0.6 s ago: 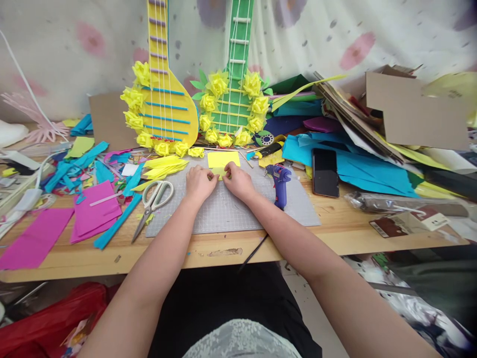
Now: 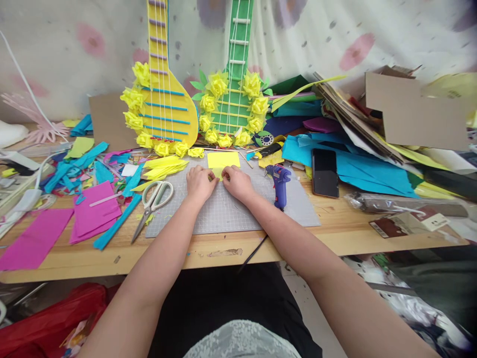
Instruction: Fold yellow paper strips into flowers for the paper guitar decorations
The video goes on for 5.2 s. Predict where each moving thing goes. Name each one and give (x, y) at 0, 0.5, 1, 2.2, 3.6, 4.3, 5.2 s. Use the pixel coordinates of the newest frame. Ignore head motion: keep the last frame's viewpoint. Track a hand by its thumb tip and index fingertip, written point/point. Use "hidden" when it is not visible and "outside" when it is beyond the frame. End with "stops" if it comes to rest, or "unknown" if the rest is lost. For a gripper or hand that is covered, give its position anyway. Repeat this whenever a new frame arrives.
left hand: (218, 178)/(214, 180) (217, 178)/(214, 180) (204, 178)/(212, 170) (216, 181)/(222, 180) (220, 175)/(224, 166) (221, 175)/(223, 175) (224, 183)/(220, 180)

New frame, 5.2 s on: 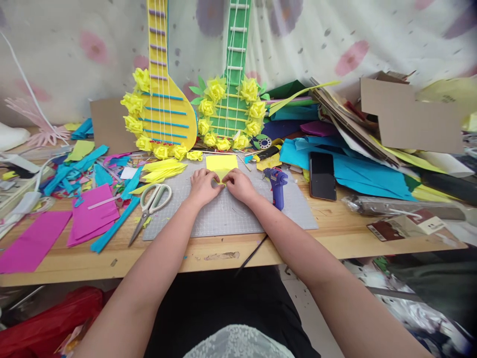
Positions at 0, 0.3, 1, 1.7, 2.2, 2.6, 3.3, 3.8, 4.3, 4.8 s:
left hand: (223, 186)/(218, 182) (223, 186)/(216, 180) (208, 175)/(208, 174) (216, 179)/(220, 173) (219, 187)/(219, 172) (200, 178)/(210, 161) (206, 178)/(212, 165) (203, 180)/(210, 164) (208, 180)/(212, 167) (210, 179)/(210, 169)
right hand: (230, 182)/(222, 183) (230, 182)/(222, 183) (230, 181)/(222, 183) (224, 182)/(222, 182) (224, 188)/(223, 182) (223, 184)/(222, 181) (228, 179)/(224, 178) (226, 179)/(221, 176) (229, 179)/(224, 178) (228, 180)/(226, 174)

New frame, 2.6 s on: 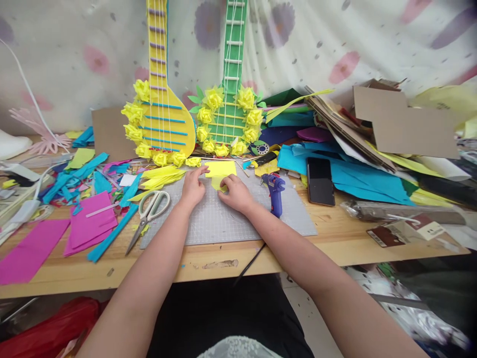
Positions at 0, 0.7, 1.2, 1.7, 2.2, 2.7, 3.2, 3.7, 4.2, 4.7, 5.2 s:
left hand: (198, 185)/(208, 167) (205, 185)/(211, 172) (202, 187)/(209, 170) (206, 186)/(210, 174) (209, 186)/(208, 176) (209, 185)/(207, 174) (209, 186)/(212, 185) (206, 188)/(213, 180) (202, 179)/(204, 172) (213, 187)/(213, 177) (209, 181)/(209, 182)
right hand: (221, 190)/(220, 187) (227, 185)/(222, 184) (225, 185)/(219, 183) (227, 186)/(222, 185) (226, 186)/(224, 180) (226, 186)/(223, 183) (223, 185)/(222, 185) (228, 187)/(223, 185) (229, 186)/(223, 185) (231, 185)/(227, 178) (235, 180)/(231, 171)

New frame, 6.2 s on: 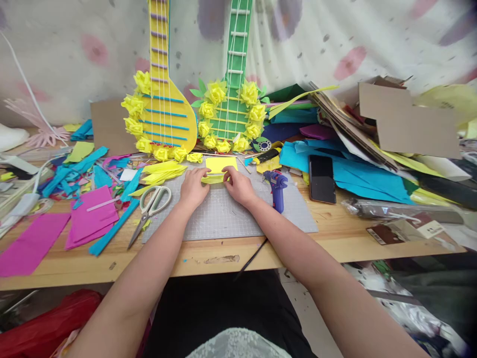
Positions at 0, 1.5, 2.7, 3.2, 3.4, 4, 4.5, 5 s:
left hand: (207, 184)/(210, 172) (208, 182)/(207, 173) (201, 176)/(203, 173) (210, 180)/(209, 177) (209, 179)/(209, 179) (212, 181)/(209, 181) (203, 187)/(208, 186) (209, 188)/(208, 184)
right hand: (228, 183)/(221, 172) (224, 179)/(222, 179) (229, 177)/(225, 175) (224, 180)/(224, 178) (225, 179)/(224, 176) (221, 182)/(221, 179) (224, 187)/(220, 186) (220, 187)/(218, 184)

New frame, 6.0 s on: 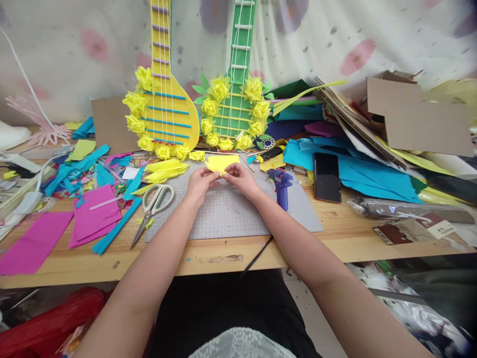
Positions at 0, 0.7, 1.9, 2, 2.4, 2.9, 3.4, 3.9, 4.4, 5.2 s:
yellow folding paper: (222, 173) (219, 176) (214, 174) (214, 174) (213, 174) (216, 175) (213, 175) (216, 172) (214, 166) (215, 173)
left hand: (222, 172)/(218, 169) (225, 175)/(217, 171) (217, 165)/(216, 168) (213, 163)/(213, 167) (206, 161)/(208, 165) (220, 167)/(219, 169) (210, 163)/(211, 167) (192, 157)/(198, 161) (206, 156)/(200, 156) (169, 166)/(168, 163)
right hand: (220, 175)/(227, 171) (217, 179)/(224, 180) (215, 179)/(221, 182) (215, 180)/(222, 182) (217, 181)/(222, 182) (217, 180)/(222, 182) (215, 181)/(220, 183) (218, 177)/(224, 180) (223, 171)/(226, 176) (224, 165)/(232, 168)

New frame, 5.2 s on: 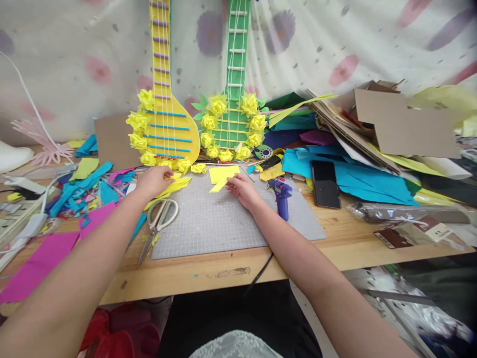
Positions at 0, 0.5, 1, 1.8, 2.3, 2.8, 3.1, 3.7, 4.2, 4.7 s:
folded yellow paper strip: (173, 178) (169, 170) (210, 189) (215, 197) (214, 197) hidden hidden hidden hidden hidden
left hand: (172, 181)/(171, 177) (179, 167)/(174, 168) (211, 178)/(209, 180) (221, 184)/(219, 181) (218, 184)/(220, 181) unknown
right hand: (226, 178)/(234, 180) (225, 179)/(232, 181) (225, 180)/(231, 178) (221, 185)/(226, 176) (221, 184)/(226, 177) (217, 181)/(227, 185) (220, 179)/(230, 183) (221, 178)/(230, 185) (220, 182)/(228, 184) (218, 183)/(227, 188)

